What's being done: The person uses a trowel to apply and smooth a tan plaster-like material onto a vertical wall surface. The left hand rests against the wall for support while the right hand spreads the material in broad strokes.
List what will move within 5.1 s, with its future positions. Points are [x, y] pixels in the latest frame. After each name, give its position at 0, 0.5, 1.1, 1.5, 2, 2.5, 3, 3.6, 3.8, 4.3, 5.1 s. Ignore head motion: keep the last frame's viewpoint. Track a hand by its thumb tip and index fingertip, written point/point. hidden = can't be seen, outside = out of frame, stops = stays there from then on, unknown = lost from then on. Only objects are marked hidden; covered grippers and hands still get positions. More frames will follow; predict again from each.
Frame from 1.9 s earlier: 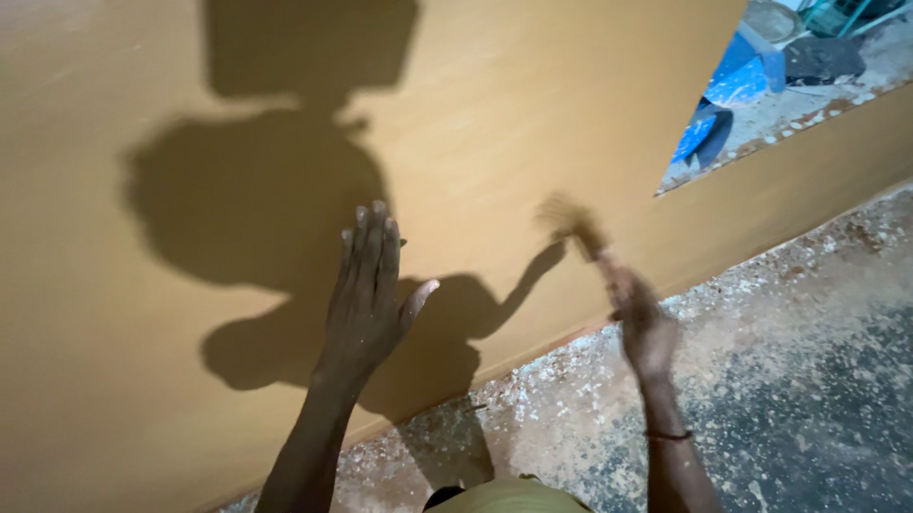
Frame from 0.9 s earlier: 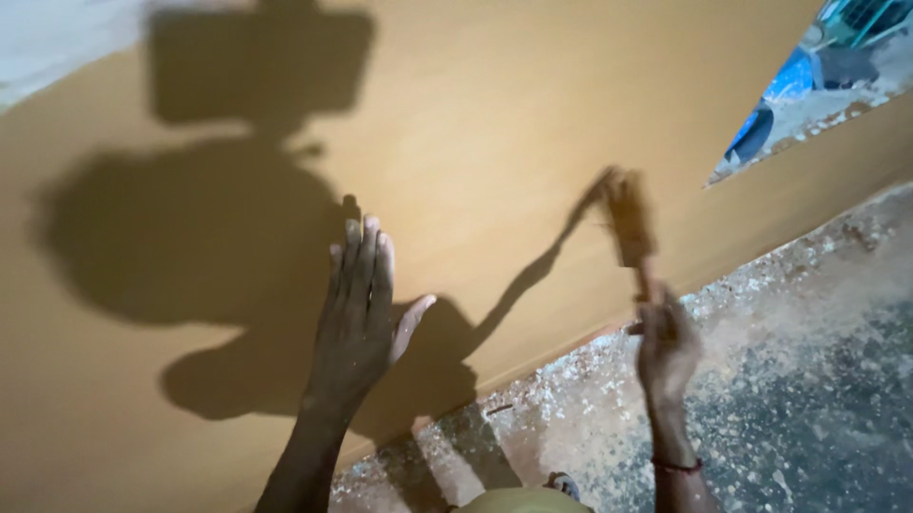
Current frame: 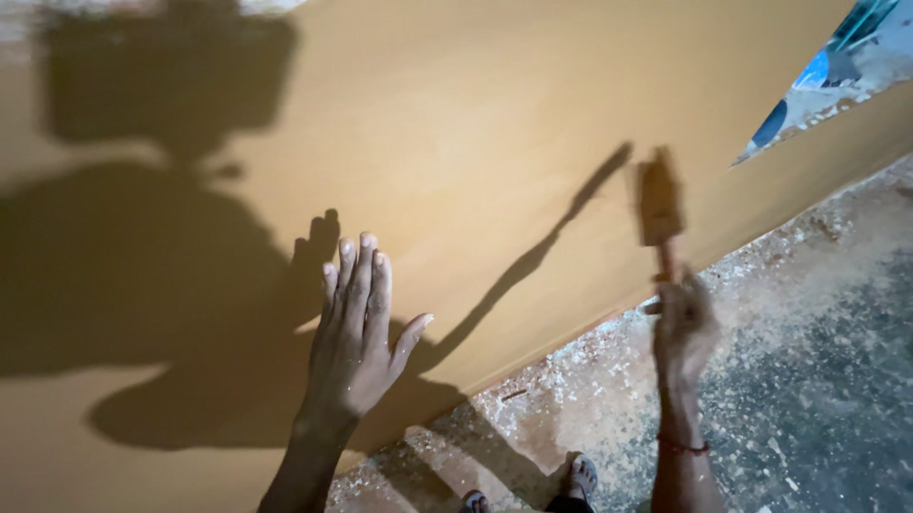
wide paintbrush coated in tan paint: [663, 228] [440, 340] [640, 218] [454, 320] [598, 232] [505, 268] [492, 268] [664, 183] [494, 214] [632, 137] [533, 148]
left hand: [428, 319]/[379, 251] [427, 317]/[374, 251] [436, 307]/[386, 247] [425, 303]/[374, 246] [408, 309]/[353, 251] [387, 322]/[333, 258] [388, 336]/[331, 268] [361, 312]/[297, 251] [365, 303]/[299, 242] [359, 286]/[288, 223] [351, 303]/[281, 246]
right hand: [663, 283]/[675, 264] [518, 362]/[500, 347] [655, 258]/[653, 241] [510, 336]/[496, 321] [599, 284]/[609, 265] [555, 324]/[556, 297] [532, 330]/[534, 304] [651, 243]/[665, 220] [553, 280]/[534, 253] [650, 205]/[662, 182] [581, 214]/[581, 186]

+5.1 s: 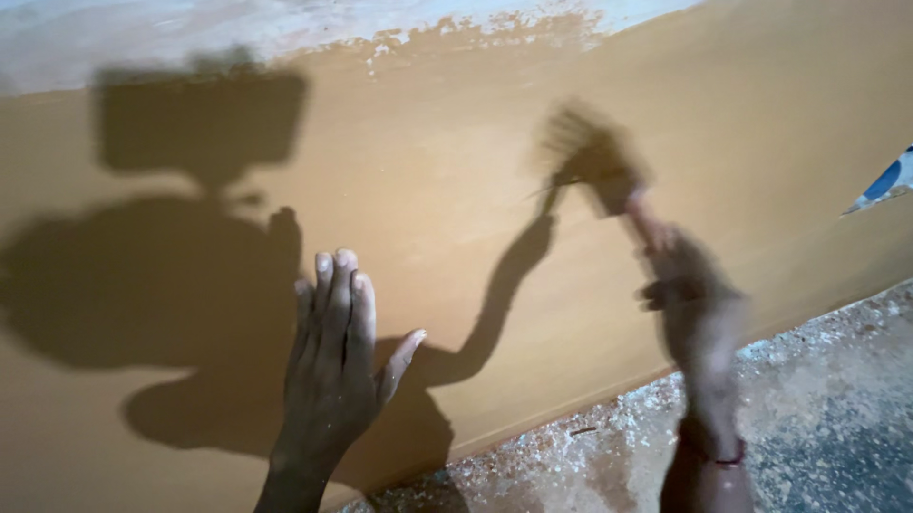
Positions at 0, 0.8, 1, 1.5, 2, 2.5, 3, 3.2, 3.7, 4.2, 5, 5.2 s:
wide paintbrush coated in tan paint: [619, 188] [519, 284] [727, 246] [475, 373] [719, 299] [474, 387] [721, 273] [604, 291] [630, 293] [511, 312] [596, 277] [408, 333]
left hand: [419, 340]/[359, 277] [440, 353]/[386, 281] [434, 353]/[384, 285] [444, 362]/[396, 283] [435, 365]/[389, 296] [455, 360]/[405, 293] [453, 375]/[410, 306] [449, 378]/[406, 307] [428, 377]/[379, 302] [357, 373]/[290, 302] [276, 377]/[207, 300] [266, 380]/[180, 306]
right hand: [667, 264]/[670, 234] [588, 348]/[581, 321] [722, 321]/[738, 299] [543, 409]/[534, 386] [704, 362]/[722, 344] [543, 416]/[533, 392] [711, 337]/[726, 324] [621, 353]/[626, 330] [638, 363]/[648, 345] [518, 381]/[529, 364] [565, 343]/[596, 327] [441, 411]/[446, 376]

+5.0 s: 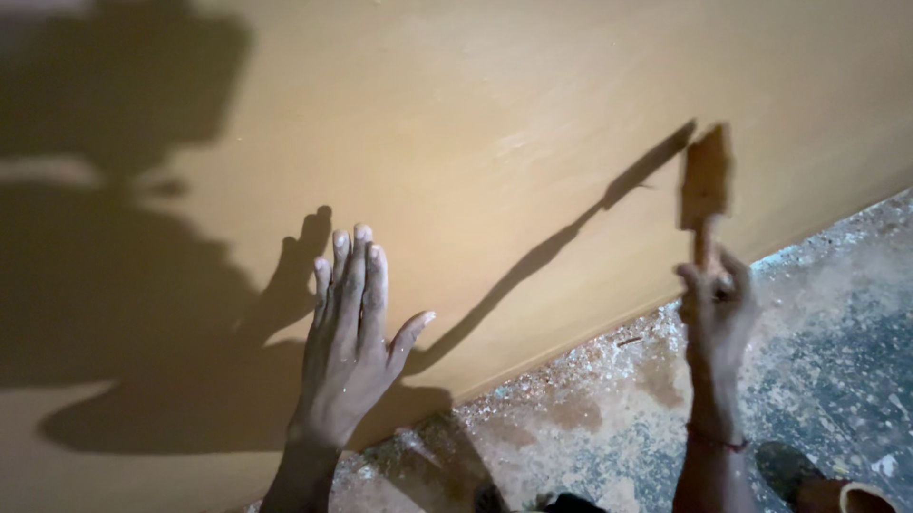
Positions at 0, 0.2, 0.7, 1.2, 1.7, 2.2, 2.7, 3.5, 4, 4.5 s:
wide paintbrush coated in tan paint: [703, 205] [516, 277] [705, 220] [488, 296] [723, 172] [644, 192] [507, 294] outside outside outside
left hand: [429, 317]/[373, 245] [423, 319]/[357, 250] [418, 322]/[356, 256] [434, 323]/[370, 256] [429, 319]/[367, 257] [475, 305]/[416, 238] [479, 313]/[426, 252] [695, 328]/[678, 254] outside outside
right hand: [677, 272]/[702, 256] [559, 347]/[557, 315] [681, 285]/[703, 269] [549, 338]/[542, 307] [708, 243]/[726, 223] [662, 258]/[675, 231] [564, 327]/[559, 302] outside outside outside

